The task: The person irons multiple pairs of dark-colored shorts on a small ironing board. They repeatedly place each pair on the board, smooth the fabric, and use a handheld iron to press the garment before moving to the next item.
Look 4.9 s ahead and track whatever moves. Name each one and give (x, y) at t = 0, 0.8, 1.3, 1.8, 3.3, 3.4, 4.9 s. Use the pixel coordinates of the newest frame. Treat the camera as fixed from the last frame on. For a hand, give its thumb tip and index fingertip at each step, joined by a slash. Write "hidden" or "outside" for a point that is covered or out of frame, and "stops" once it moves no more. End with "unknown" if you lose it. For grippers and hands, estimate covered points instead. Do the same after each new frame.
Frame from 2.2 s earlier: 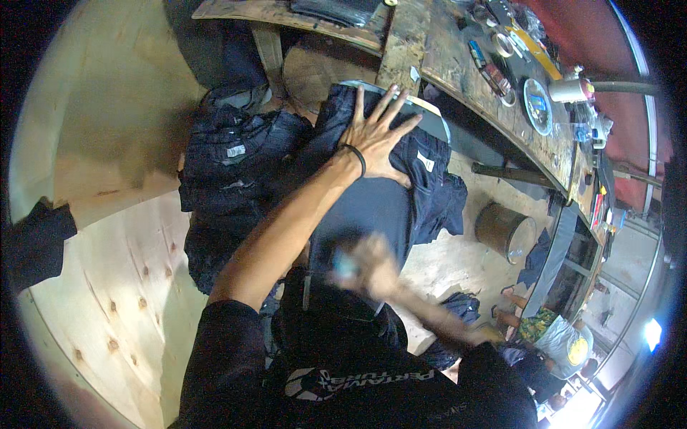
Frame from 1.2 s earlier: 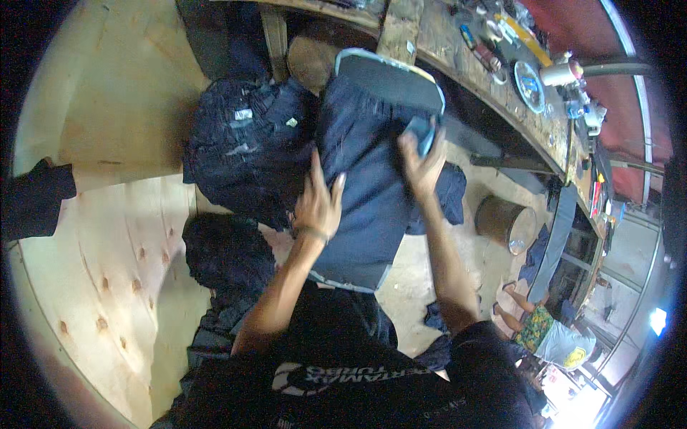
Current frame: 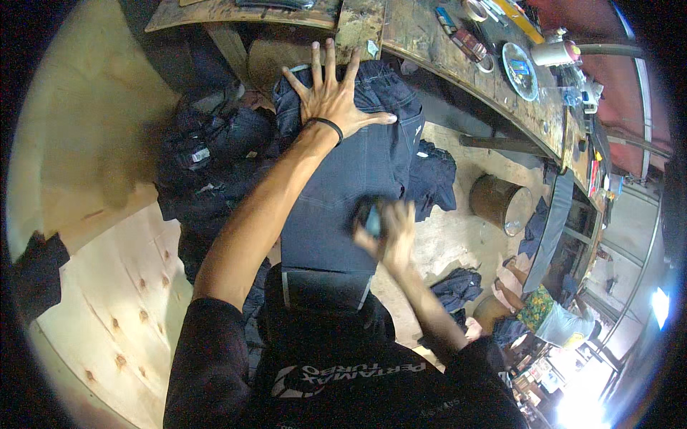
small blue handheld pressing block: (370, 219) (314, 268) (418, 129) (373, 305) (433, 185) (439, 167) (377, 191)
dark denim shorts: (343, 166) (341, 167) (340, 168) (330, 277) (349, 197) (351, 188) (349, 172)
right hand: (357, 220)/(378, 199) (305, 261)/(313, 231) (423, 113)/(436, 115) (367, 310)/(374, 300) (409, 203)/(432, 190) (419, 180)/(445, 171) (362, 198)/(384, 177)

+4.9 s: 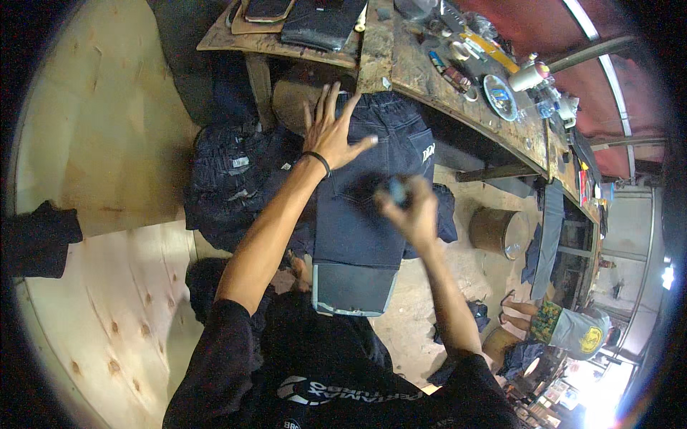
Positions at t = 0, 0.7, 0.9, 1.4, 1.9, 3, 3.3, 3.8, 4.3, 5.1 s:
small blue handheld pressing block: (395, 192) (407, 190) (394, 263) (411, 263) (349, 200) (371, 280) (395, 193) (377, 262) (393, 119) (399, 176)
dark denim shorts: (370, 180) (361, 180) (355, 252) (354, 229) (351, 189) (353, 197) (359, 215) (353, 251) (360, 174) (365, 211)
left hand: (380, 141)/(358, 91) (325, 187)/(302, 173) (311, 264)/(300, 256) (374, 237)/(385, 185) (403, 187)/(418, 140) (402, 172)/(407, 128) (331, 210)/(305, 192) (333, 244)/(303, 225) (324, 123)/(302, 112) (356, 175)/(322, 140)
right hand: (383, 199)/(400, 181) (404, 181)/(416, 184) (385, 259)/(410, 243) (390, 256)/(415, 239) (331, 212)/(348, 194) (365, 262)/(374, 239) (367, 207)/(400, 177) (338, 256)/(375, 233) (380, 129)/(410, 115) (380, 181)/(414, 159)

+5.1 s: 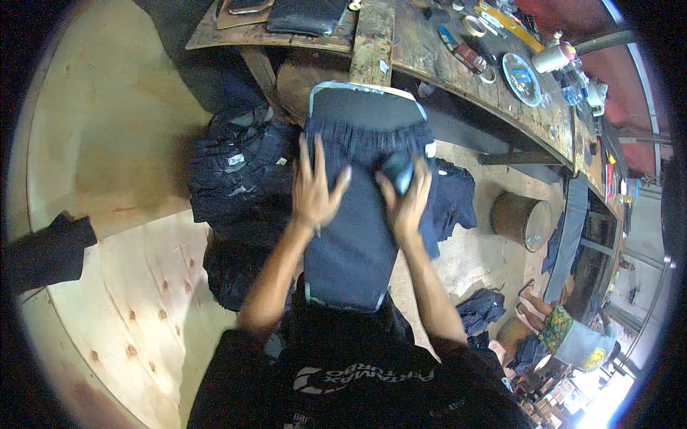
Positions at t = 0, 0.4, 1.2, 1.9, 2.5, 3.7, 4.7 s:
small blue handheld pressing block: (398, 172) (404, 113) (335, 227) (356, 166) (336, 216) hidden (378, 315)
dark denim shorts: (360, 209) (357, 172) (369, 172) (369, 175) (370, 179) (445, 226) (447, 202)
dark denim shorts: (243, 177) (243, 177) (243, 177) (243, 177) (243, 177) (243, 177) (340, 327)
left hand: (351, 170)/(314, 134) (368, 160)/(340, 140) (378, 139)/(349, 72) unknown
right hand: (377, 177)/(415, 153) (384, 120)/(419, 103) (323, 236)/(329, 200) (340, 237)/(346, 213) (327, 238)/(339, 209) (454, 265)/(455, 268) (364, 321)/(373, 305)

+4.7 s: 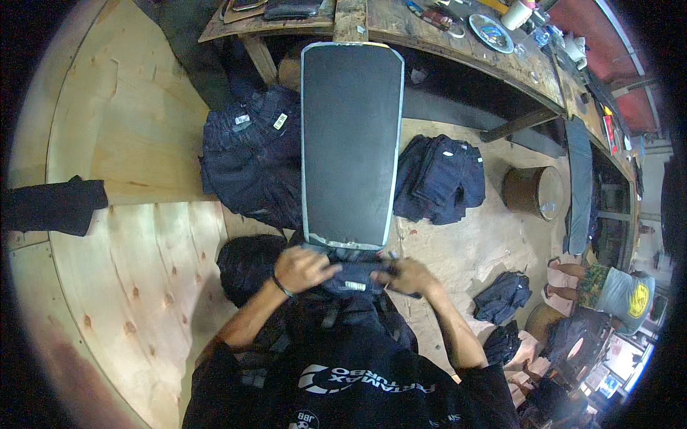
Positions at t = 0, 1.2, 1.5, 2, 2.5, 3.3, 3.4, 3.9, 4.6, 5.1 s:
small blue handheld pressing block: (391, 270) (353, 187) (340, 160) (335, 172) (351, 186) (387, 96) (369, 161) (398, 126) (383, 126) (373, 128)
dark denim shorts: (349, 281) (348, 138) (356, 140) (364, 132) (357, 140) (360, 150) (350, 199) (363, 171) (361, 128) (364, 128)
left hand: (336, 269)/(318, 266) (374, 102)/(370, 82) (375, 103)/(362, 52) (379, 97)/(369, 45) (376, 96)/(364, 48) (324, 163)/(304, 152) (316, 214)/(307, 198) (372, 138)/(316, 100) (383, 77)/(352, 31) (386, 74)/(369, 33)
right hand: (375, 275)/(384, 263) (379, 154)/(403, 156) (326, 177)/(334, 138) (331, 176)/(333, 150) (346, 199)/(353, 171) (360, 111)/(387, 91) (336, 166)/(360, 137) (374, 114)/(407, 97) (372, 139)/(385, 116) (354, 170)/(366, 144)

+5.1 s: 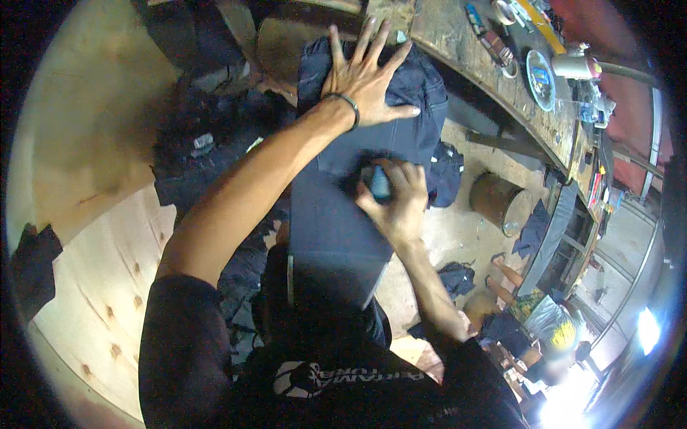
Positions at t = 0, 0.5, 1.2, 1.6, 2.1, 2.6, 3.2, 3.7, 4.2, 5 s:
small blue handheld pressing block: (377, 182) (336, 185) (362, 248) (369, 165) (436, 160) (348, 299) (340, 253) (294, 252) (309, 279) (330, 258)
dark denim shorts: (360, 156) (369, 155) (364, 146) (363, 149) (367, 152) (326, 266) (341, 178) (348, 171) (346, 180) (349, 186)
left hand: (414, 113)/(412, 44) (419, 113)/(414, 46) (412, 113)/(401, 41) (405, 109)/(405, 38) (376, 84)/(333, 25) (253, 262)/(253, 256) (387, 175)/(403, 111) (406, 168)/(439, 106) (406, 163)/(433, 101) (406, 164)/(430, 100)
right hand: (345, 233)/(364, 204) (317, 244)/(329, 213) (347, 248)/(360, 212) (353, 168)/(369, 132) (409, 150)/(423, 141) (331, 297)/(357, 260) (325, 263)/(357, 242) (287, 244)/(298, 217) (306, 281)/(313, 251) (313, 271)/(330, 248)

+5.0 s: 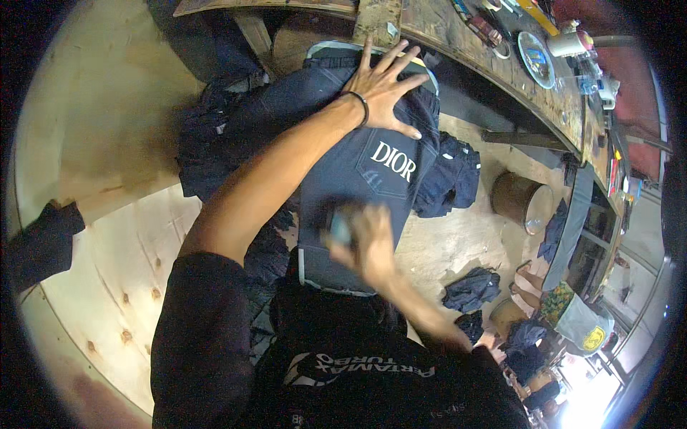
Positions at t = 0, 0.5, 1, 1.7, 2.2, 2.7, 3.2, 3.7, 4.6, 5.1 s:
small blue handheld pressing block: (341, 227) (421, 122) (251, 181) (417, 64) (430, 59) (344, 134) (352, 229) (371, 232) (415, 324) (442, 259)
dark denim shorts: (360, 161) (338, 173) (360, 217) (358, 139) (358, 148) (367, 135) (374, 133) (369, 141) (380, 326) (455, 221)
left hand: (411, 137)/(425, 77) (338, 134)/(309, 99) (279, 209)/(270, 195) (385, 117)/(358, 100) (379, 104)/(363, 81) (393, 100)/(368, 20) (392, 98)/(362, 22) (393, 93)/(365, 25) (340, 344)/(347, 318) (351, 221)/(345, 195)
right hand: (325, 241)/(341, 216) (402, 133)/(434, 117) (248, 213)/(276, 171) (399, 65)/(433, 55) (409, 62)/(443, 57) (332, 177)/(342, 143) (345, 230)/(345, 193) (366, 225)/(383, 196) (416, 311)/(420, 301) (440, 247)/(454, 243)

